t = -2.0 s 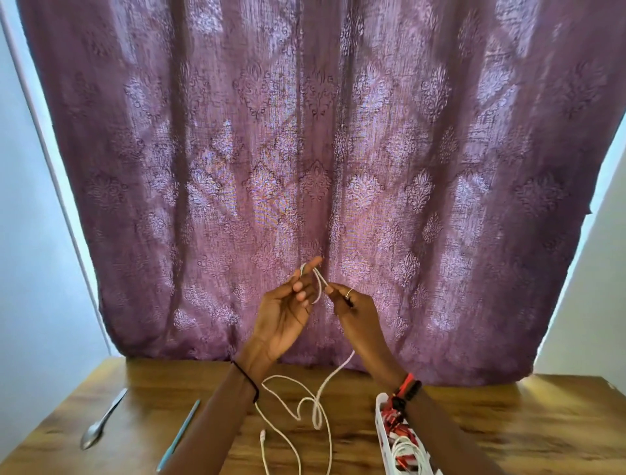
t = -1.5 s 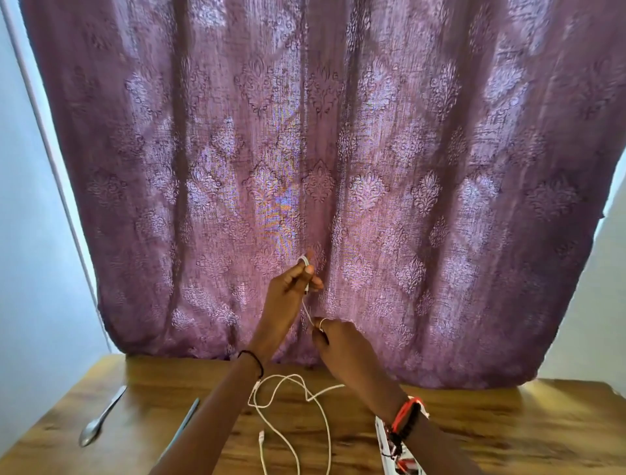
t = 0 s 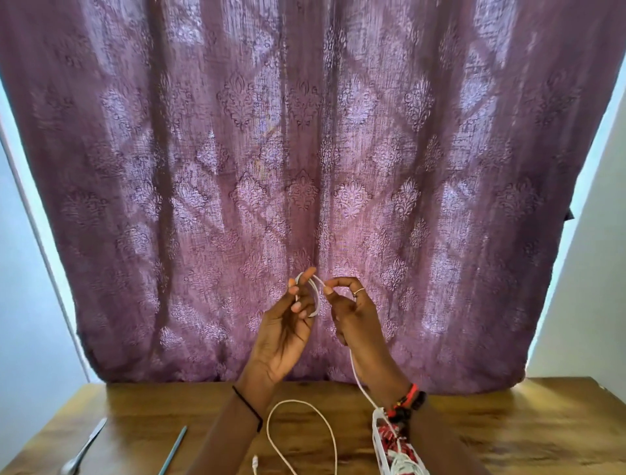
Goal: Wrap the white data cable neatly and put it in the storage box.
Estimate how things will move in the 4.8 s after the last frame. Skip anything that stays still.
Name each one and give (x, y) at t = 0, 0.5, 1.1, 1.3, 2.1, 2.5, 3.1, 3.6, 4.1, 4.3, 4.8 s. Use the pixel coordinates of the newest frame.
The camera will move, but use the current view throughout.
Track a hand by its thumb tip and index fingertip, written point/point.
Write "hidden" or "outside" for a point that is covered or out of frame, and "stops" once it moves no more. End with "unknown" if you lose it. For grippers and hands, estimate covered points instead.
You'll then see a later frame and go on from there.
white data cable: (313, 292) (303, 284) (310, 278) (313, 291) (320, 316) (322, 311) (306, 296) (323, 316) (364, 356) (370, 360) (348, 352)
left hand: (309, 293)/(324, 276) (298, 269)/(305, 257) (312, 289)/(315, 286) (312, 303)/(318, 308) (314, 306)/(333, 311) (314, 303)/(333, 293) (307, 292)/(320, 285) (323, 334)/(330, 329) (362, 361)/(379, 355) (377, 362)/(378, 352) (343, 343)/(354, 329)
right hand: (330, 291)/(326, 288) (319, 317)/(320, 319) (315, 321)/(310, 314) (327, 318)/(320, 314) (333, 300)/(326, 296) (336, 302)/(329, 294) (314, 353)/(303, 332) (347, 346)/(335, 340) (385, 326)/(376, 318) (386, 332)/(380, 330) (363, 368)/(356, 362)

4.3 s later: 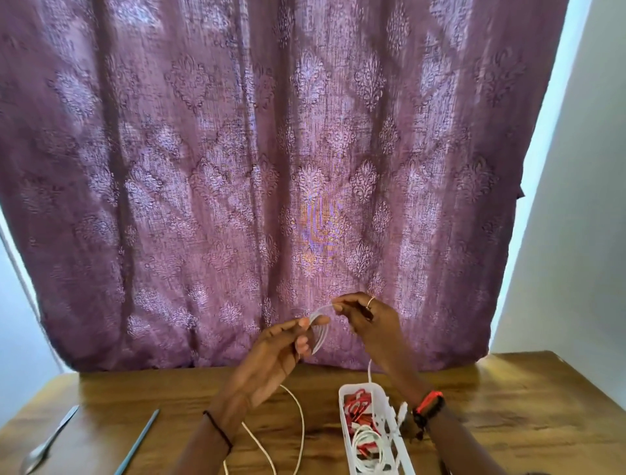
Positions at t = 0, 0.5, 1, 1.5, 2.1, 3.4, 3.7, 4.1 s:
white data cable: (319, 330) (304, 326) (303, 316) (322, 342) (322, 348) (326, 348) (330, 343) (328, 335)
left hand: (318, 328)/(328, 323) (298, 317)/(309, 304) (309, 327)/(314, 332) (326, 336)/(331, 351) (330, 347)/(334, 364) (314, 340)/(328, 341) (317, 332)/(331, 334) (317, 326)/(332, 332)
right hand: (337, 305)/(332, 304) (319, 341)/(313, 336) (321, 361)/(323, 355) (354, 350)/(331, 343) (345, 355)/(326, 330) (325, 348)/(323, 323) (341, 350)/(325, 315) (333, 335)/(341, 324)

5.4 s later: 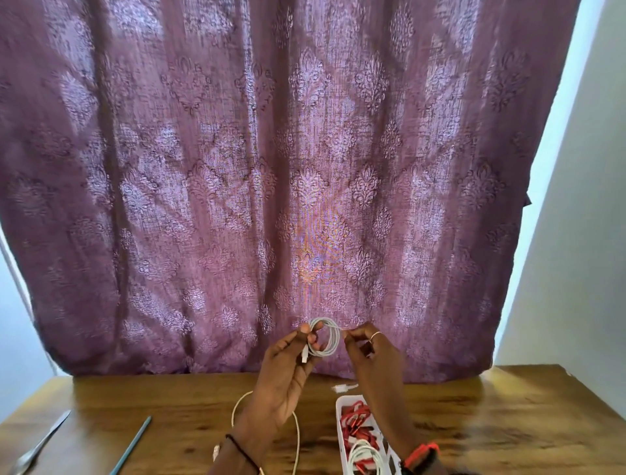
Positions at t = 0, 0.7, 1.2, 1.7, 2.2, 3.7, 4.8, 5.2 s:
white data cable: (324, 337) (324, 352) (327, 366) (321, 363) (323, 369) (320, 363) (321, 371) (321, 366)
left hand: (310, 335)/(320, 333) (316, 349)/(328, 348) (320, 361)/(329, 360) (309, 357)/(312, 346) (306, 366)/(312, 350) (321, 376)/(327, 371) (316, 383)/(322, 384) (314, 377)/(325, 371)
right hand: (344, 336)/(345, 341) (328, 350)/(328, 362) (335, 368)/(327, 375) (325, 367)/(318, 367) (317, 390)/(310, 371) (329, 365)/(333, 352) (322, 386)/(330, 362) (313, 381)/(329, 349)

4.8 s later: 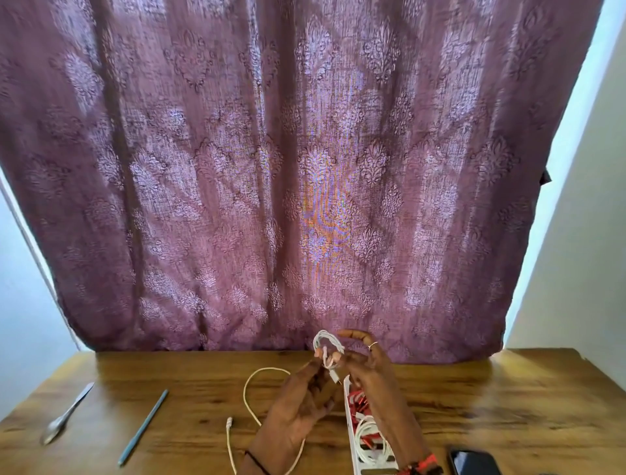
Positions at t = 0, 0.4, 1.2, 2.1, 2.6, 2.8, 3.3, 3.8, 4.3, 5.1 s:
white data cable: (329, 350) (330, 343) (336, 359) (330, 363) (374, 399) (380, 419) (375, 442) (375, 445) (373, 445) (340, 441)
cream data cable: (251, 409) (251, 409) (251, 409) (251, 409) (251, 409) (251, 409) (251, 409) (251, 409) (251, 409) (252, 439)
left hand: (323, 361)/(329, 362) (322, 355)/(332, 350) (335, 363)/(340, 355) (325, 355)/(323, 345) (357, 386)/(351, 381) (368, 413)/(363, 405) (360, 446)/(358, 426) (362, 443)/(355, 424) (351, 441)/(349, 427) (217, 468)/(234, 458)
right hand: (329, 364)/(337, 341) (321, 359)/(336, 328) (347, 359)/(338, 345) (344, 351)/(340, 340) (366, 376)/(363, 375) (376, 410)/(379, 402) (387, 448)/(378, 442) (390, 452)/(384, 447) (399, 440)/(389, 436) (273, 444)/(271, 449)

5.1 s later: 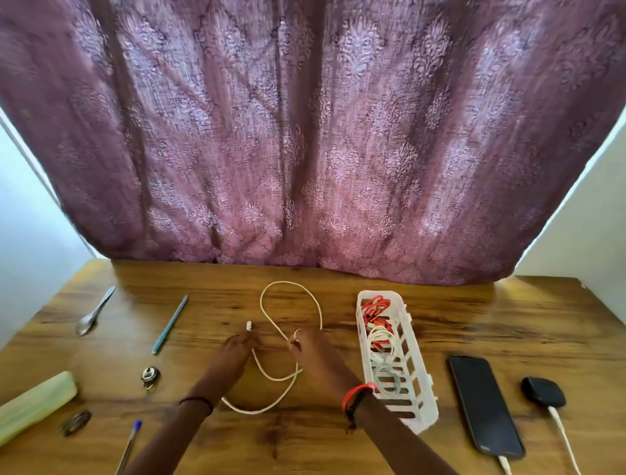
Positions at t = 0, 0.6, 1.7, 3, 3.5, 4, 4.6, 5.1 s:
cream data cable: (284, 341) (241, 315) (215, 208) (213, 147) (229, 145) (236, 151) (251, 139) (251, 131)
left hand: (241, 359)/(254, 353) (260, 305)/(258, 317) (237, 173)/(252, 160) (293, 188)/(303, 198) (276, 167)/(299, 153) (290, 151)/(301, 146) (302, 173)/(313, 177) (303, 167)/(322, 172)
right hand: (294, 344)/(291, 348) (286, 303)/(288, 307) (309, 243)/(304, 234) (310, 178)/(307, 171) (310, 191)/(304, 181) (288, 217)/(292, 210) (316, 206)/(312, 203) (323, 158)/(319, 151)

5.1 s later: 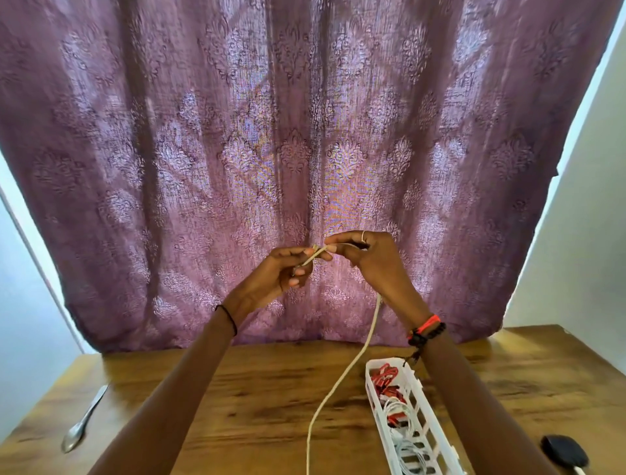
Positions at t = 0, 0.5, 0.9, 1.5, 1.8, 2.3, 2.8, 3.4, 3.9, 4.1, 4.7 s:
cream data cable: (314, 257) (318, 259) (300, 246) (307, 231) (317, 240) (323, 252) (326, 262) (302, 244) (328, 238) (339, 247) (354, 301)
left hand: (313, 254)/(331, 258) (317, 244)/(338, 234) (296, 223)/(309, 216) (312, 229)/(322, 234) (316, 248)/(323, 253) (320, 255)/(338, 258) (316, 247)/(335, 242) (299, 224)/(305, 211) (336, 246)/(345, 249) (345, 259)/(353, 263) (356, 307)/(356, 318)
right hand: (331, 246)/(326, 240) (327, 242)/(322, 237) (313, 258)/(306, 258) (310, 277)/(304, 273) (328, 270)/(320, 259) (337, 245)/(329, 237) (338, 244)/(332, 232) (331, 290)/(326, 281) (330, 299)/(322, 288) (337, 304)/(328, 296) (381, 309)/(368, 302)

